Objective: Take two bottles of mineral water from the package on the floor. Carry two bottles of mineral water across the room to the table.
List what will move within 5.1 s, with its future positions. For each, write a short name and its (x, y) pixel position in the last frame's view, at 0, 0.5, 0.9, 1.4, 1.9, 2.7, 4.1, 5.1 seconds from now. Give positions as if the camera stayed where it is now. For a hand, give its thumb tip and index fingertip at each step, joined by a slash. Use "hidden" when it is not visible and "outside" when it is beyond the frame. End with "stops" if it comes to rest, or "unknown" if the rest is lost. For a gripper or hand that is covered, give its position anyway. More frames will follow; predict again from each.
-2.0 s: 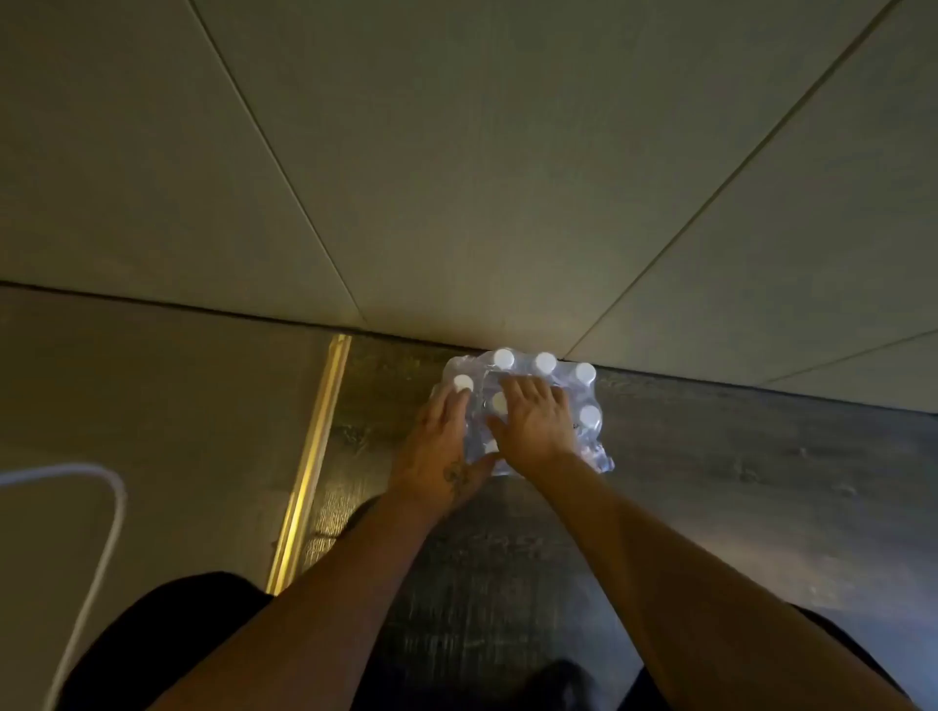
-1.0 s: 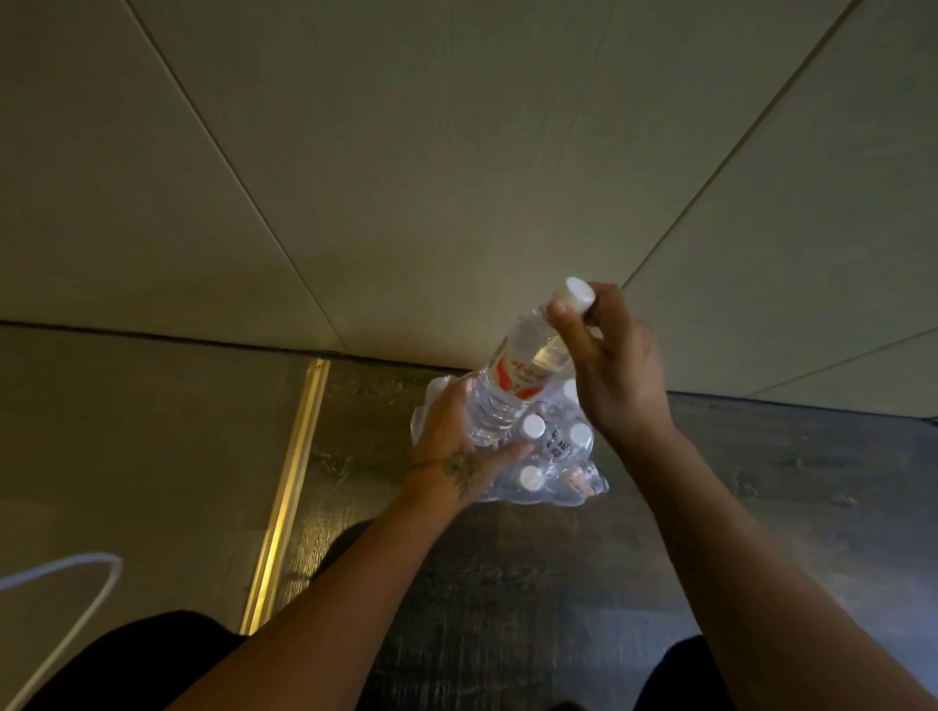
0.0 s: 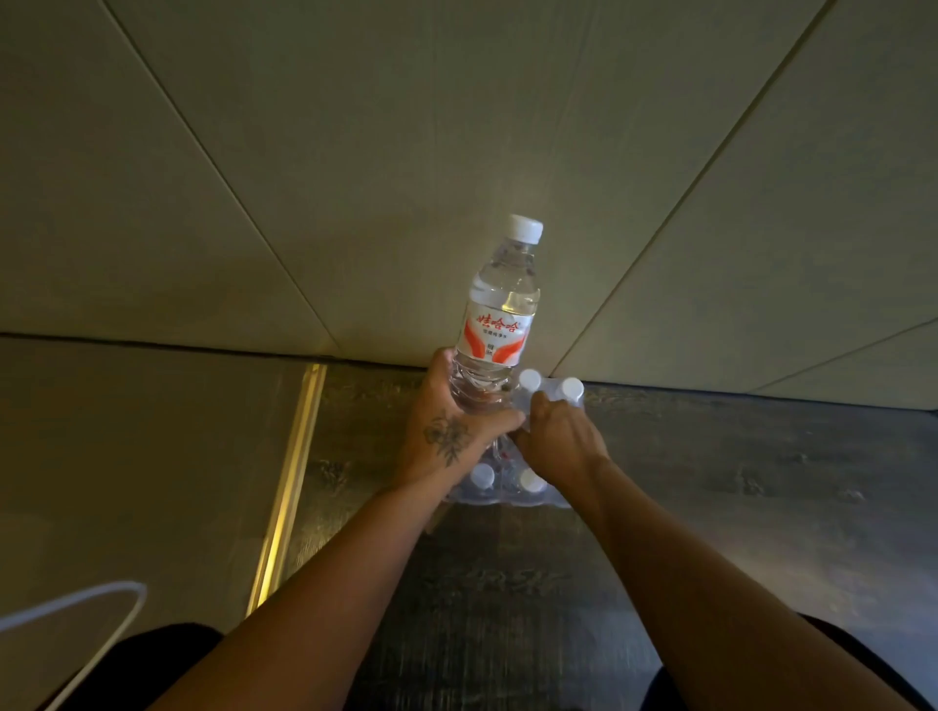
clear water bottle with red and white label: (497, 317) (479, 339) (469, 340) (478, 333) (484, 318) (422, 157) hidden hidden
clear water bottle with red and white label: (533, 416) (533, 392) (578, 351) (586, 335) (604, 307) (768, 196) hidden hidden
left hand: (525, 414)/(482, 359) (505, 454)/(485, 392) (496, 438)/(509, 390) (508, 443)/(524, 389) (513, 426)/(534, 374) (554, 354)/(442, 274) unknown
right hand: (513, 421)/(522, 410) (549, 364)/(552, 351) (605, 274)/(606, 262) (555, 346)/(579, 254) (546, 389)/(564, 334) (723, 350)/(686, 278) unknown

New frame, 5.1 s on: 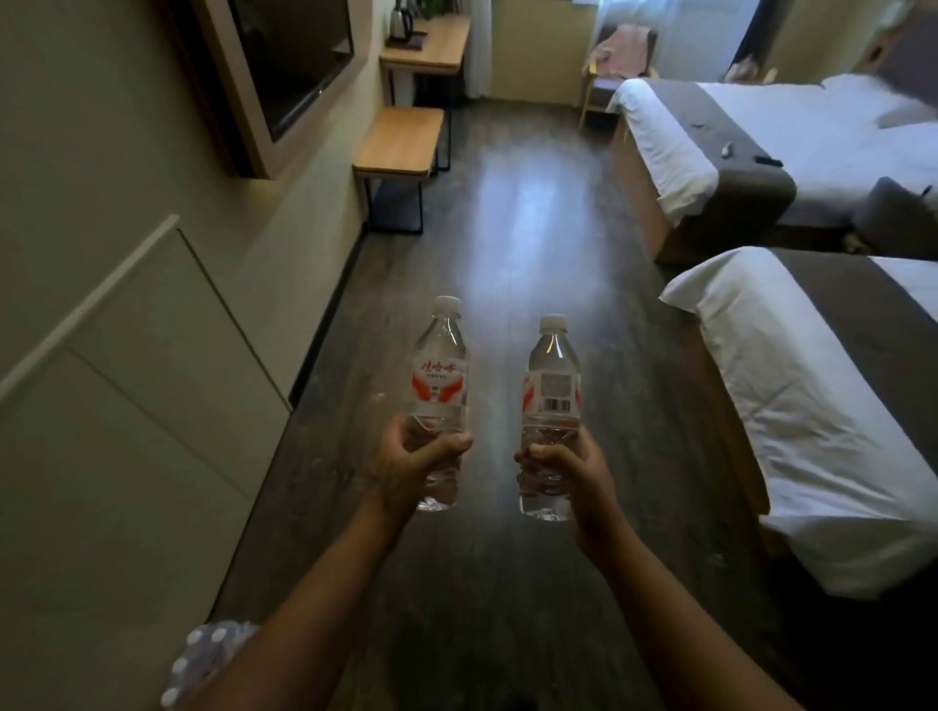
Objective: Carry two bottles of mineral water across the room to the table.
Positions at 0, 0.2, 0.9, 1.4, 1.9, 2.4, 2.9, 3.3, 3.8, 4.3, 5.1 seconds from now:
clear water bottle with red and white label: (437, 405) (488, 393) (524, 282) (514, 188) (537, 121) (530, 88) (529, 61) (536, 45) (531, 30) (515, 17) (513, 1)
clear water bottle with red and white label: (551, 418) (597, 414) (599, 301) (572, 205) (580, 146) (568, 103) (561, 72) (565, 57) (556, 41) (541, 26) (536, 9)
left hand: (472, 440)/(447, 416) (527, 422)/(492, 406) (551, 293)/(524, 299) (532, 188)/(515, 204) (552, 121)/(537, 136) (541, 88)/(531, 102) (537, 58)/(529, 72) (546, 41)/(535, 57) (539, 27)/(531, 41) (522, 13)/(515, 28) outside/(513, 11)
right hand: (529, 447)/(535, 420) (583, 441)/(580, 416) (590, 314)/(589, 308) (562, 210)/(564, 213) (572, 151)/(573, 152) (561, 104)/(563, 112) (556, 71)/(557, 79) (561, 59)/(561, 65) (553, 40)/(552, 50) (537, 25)/(537, 35) (533, 9)/(532, 16)

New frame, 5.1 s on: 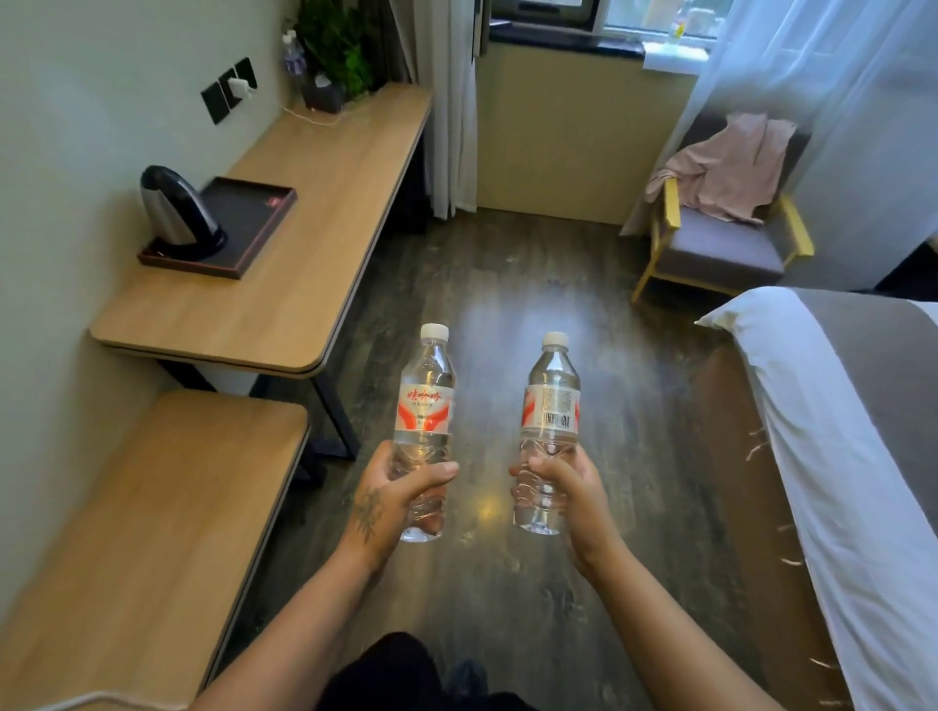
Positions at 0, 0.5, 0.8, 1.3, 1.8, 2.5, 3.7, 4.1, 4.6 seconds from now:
clear water bottle with red and white label: (424, 432) (424, 260) (423, 207) (457, 148) (470, 112) (475, 72) (358, 105) (315, 117) (267, 113)
clear water bottle with red and white label: (548, 432) (517, 277) (506, 224) (520, 159) (525, 127) (522, 84) (386, 93) (340, 101) (301, 99)
left hand: (452, 469)/(433, 443) (440, 271)/(434, 280) (438, 211)/(433, 225) (471, 145)/(459, 164) (484, 109)/(472, 128) (484, 67)/(476, 85) (382, 97)/(365, 122) (338, 108)/(323, 134) (292, 101)/(282, 131)
right hand: (529, 462)/(530, 439) (499, 290)/(504, 293) (490, 231)/(495, 239) (511, 161)/(511, 172) (518, 127)/(518, 139) (511, 82)/(515, 97) (396, 96)/(386, 108) (352, 101)/(342, 119) (311, 102)/(303, 117)

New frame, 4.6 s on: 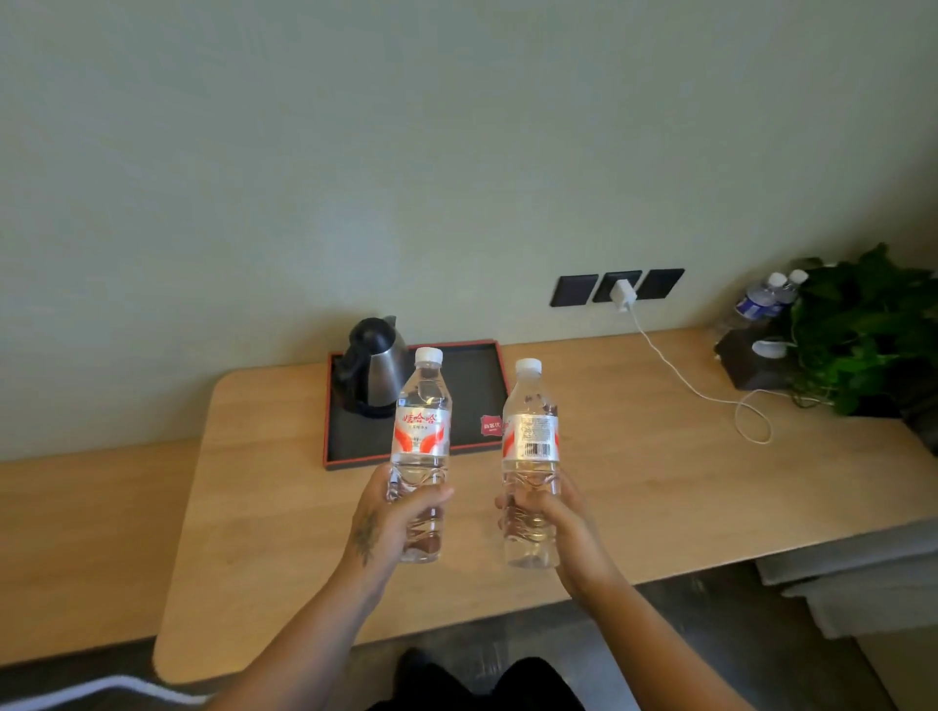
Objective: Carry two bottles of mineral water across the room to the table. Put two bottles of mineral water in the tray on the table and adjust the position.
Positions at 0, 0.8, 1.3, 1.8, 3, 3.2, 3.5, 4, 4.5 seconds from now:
clear water bottle with red and white label: (421, 453) (462, 403) (457, 365) (456, 336) (463, 319) (467, 314) (466, 324) stops
clear water bottle with red and white label: (531, 462) (531, 403) (511, 374) (489, 336) (490, 321) stops
left hand: (450, 492)/(431, 478) (495, 424)/(472, 423) (478, 376)/(459, 370) (469, 362)/(456, 333) (474, 327)/(448, 299) (478, 307)/(475, 291) (469, 305)/(468, 293) (465, 310)/(463, 299) (463, 310)/(461, 299)
right hand: (516, 498)/(512, 476) (533, 431)/(521, 420) (508, 397)/(504, 368) (480, 358)/(481, 332) (505, 327)/(505, 298) (499, 308)/(492, 286) (501, 301)/(487, 291) (495, 302)/(492, 297) (485, 304)/(498, 295)

